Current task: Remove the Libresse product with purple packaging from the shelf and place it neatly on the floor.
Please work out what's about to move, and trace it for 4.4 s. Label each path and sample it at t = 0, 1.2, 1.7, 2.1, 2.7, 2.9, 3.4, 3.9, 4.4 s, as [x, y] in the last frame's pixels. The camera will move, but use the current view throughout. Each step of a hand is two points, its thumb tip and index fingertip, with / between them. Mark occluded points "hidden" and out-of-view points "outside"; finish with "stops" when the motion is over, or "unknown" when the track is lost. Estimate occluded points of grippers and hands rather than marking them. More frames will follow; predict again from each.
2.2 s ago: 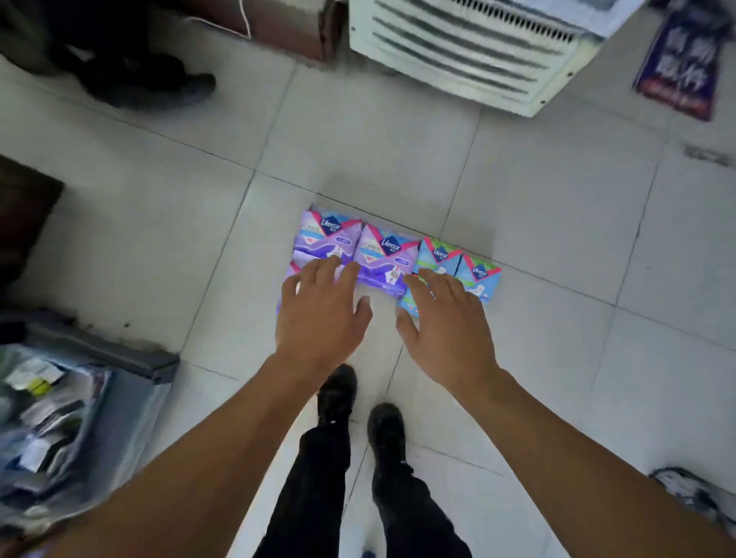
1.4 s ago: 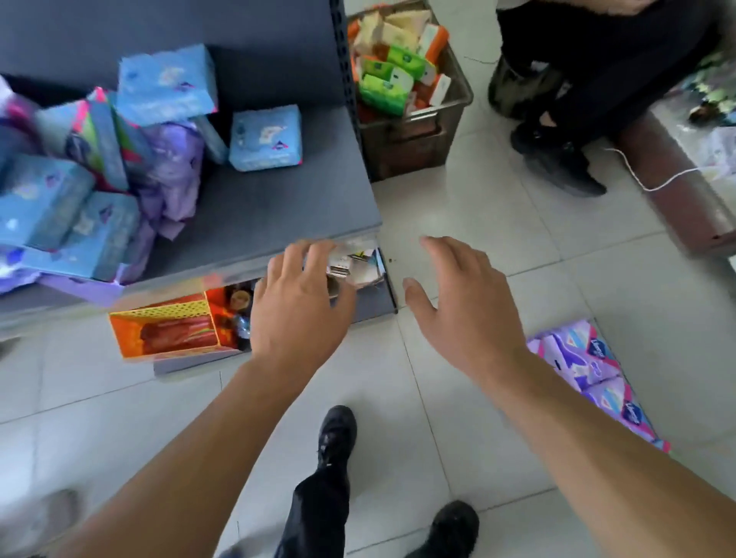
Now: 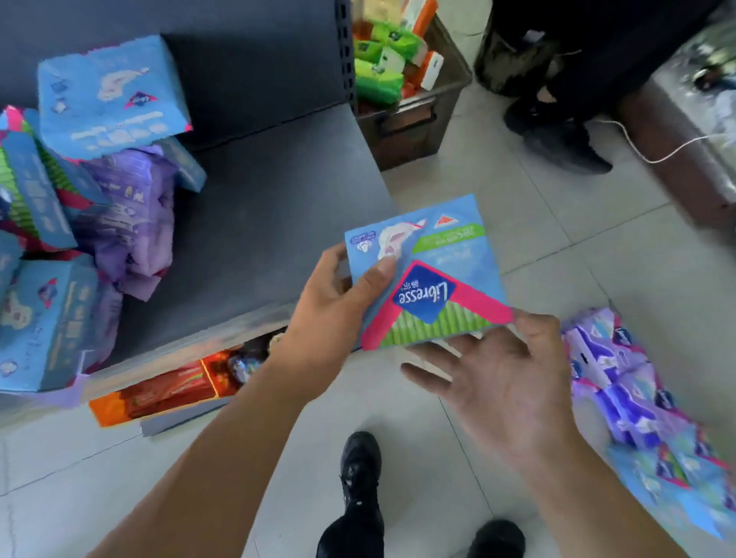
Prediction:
blue Libresse box: [425, 274] outside outside [679, 525] outside hidden hidden hidden hidden
left hand: [394, 260]/[379, 250] outside outside [670, 499]/[675, 484] outside outside outside [407, 266]/[374, 221] [127, 220]/[96, 188]
right hand: [495, 309]/[436, 308] outside outside [686, 548]/[686, 551] outside outside outside [475, 284]/[487, 213] [139, 121]/[197, 105]

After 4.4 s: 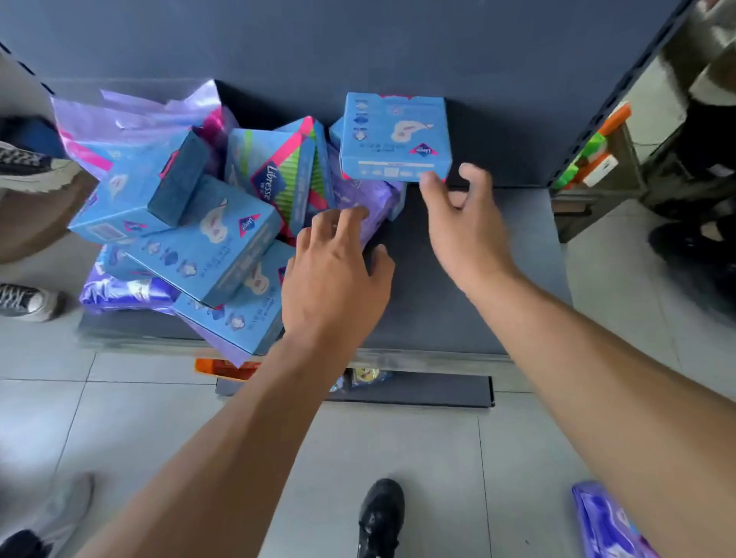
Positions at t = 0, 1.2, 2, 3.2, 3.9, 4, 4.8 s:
blue Libresse box: [396, 136] outside outside outside outside stops
left hand: [379, 245]/[362, 209] outside outside outside outside outside outside/[695, 518]
right hand: [425, 172]/[456, 165] outside outside outside outside outside outside

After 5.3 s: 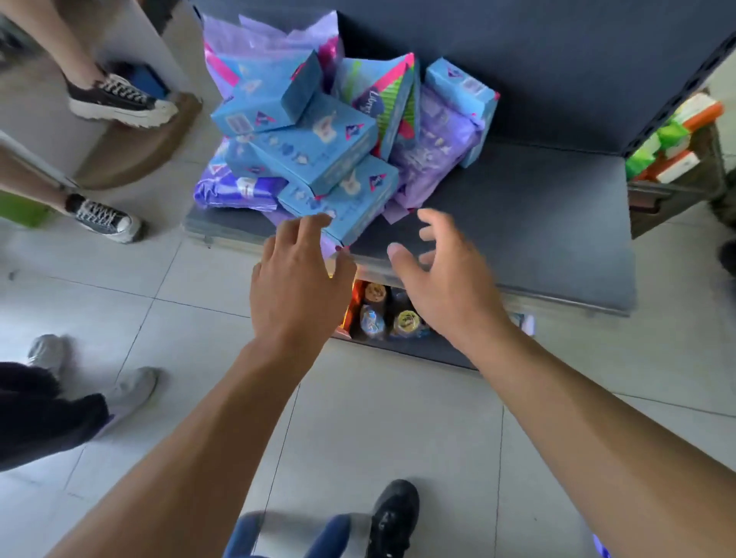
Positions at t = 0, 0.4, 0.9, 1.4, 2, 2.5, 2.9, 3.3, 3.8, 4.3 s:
blue Libresse box: [351, 198] [352, 197] [481, 233] outside outside outside outside outside outside outside
left hand: [341, 249]/[323, 215] [308, 229]/[291, 201] [434, 249]/[423, 256] outside/[717, 394] outside outside outside outside outside outside
right hand: [391, 243]/[416, 208] [368, 196]/[391, 187] [504, 250]/[521, 232] [699, 482]/outside outside outside outside outside outside outside

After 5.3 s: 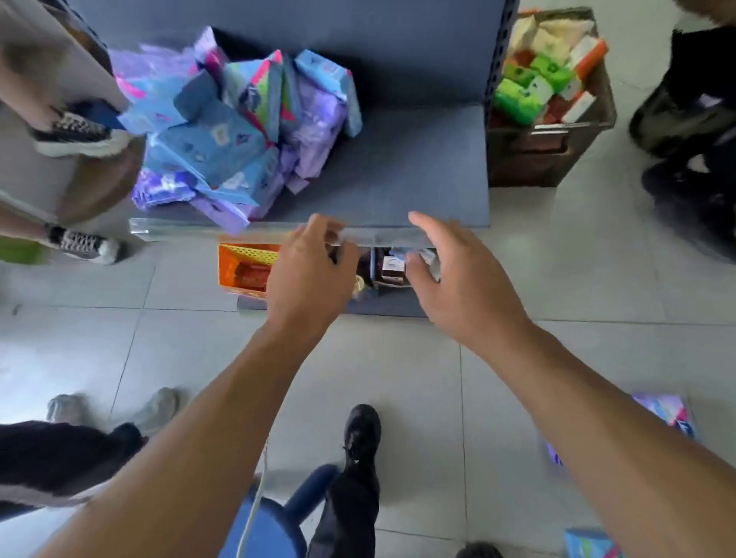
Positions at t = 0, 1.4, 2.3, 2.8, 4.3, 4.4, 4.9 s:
blue Libresse box: [213, 140] [355, 174] [651, 397] outside [587, 551] stops
left hand: [346, 237]/[342, 227] [301, 162]/[322, 188] [655, 385]/[657, 353] [658, 546]/[665, 517] outside/[698, 549] [719, 541]/[720, 519] [610, 301]/[609, 281]
right hand: [412, 250]/[413, 209] [354, 175]/[369, 133] [699, 432]/[728, 420] outside outside outside [654, 339]/[659, 319]

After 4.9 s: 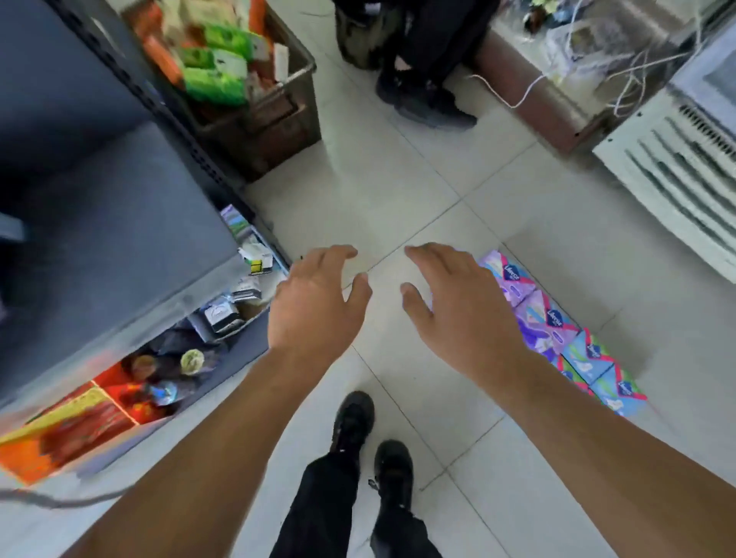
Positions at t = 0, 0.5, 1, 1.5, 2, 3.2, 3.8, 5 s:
blue Libresse box: outside outside outside outside [59, 374] [625, 397] [575, 458] [571, 441]
left hand: [361, 271]/[353, 248] outside outside outside [9, 417]/outside [601, 386]/[596, 362] [538, 396]/[524, 374] [528, 400]/[521, 382]
right hand: [407, 284]/[408, 254] [62, 369]/[48, 323] outside outside [86, 370]/[72, 345] [641, 414]/[654, 417] [586, 468]/[594, 473] [584, 455]/[589, 450]

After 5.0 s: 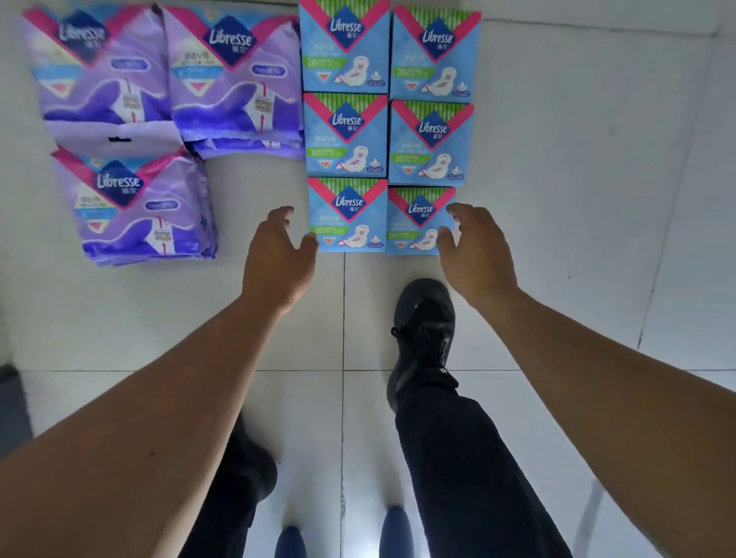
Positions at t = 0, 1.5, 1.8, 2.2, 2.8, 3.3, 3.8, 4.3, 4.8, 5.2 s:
blue Libresse box: hidden hidden hidden hidden hidden hidden hidden [309, 349] [452, 229] [424, 219]

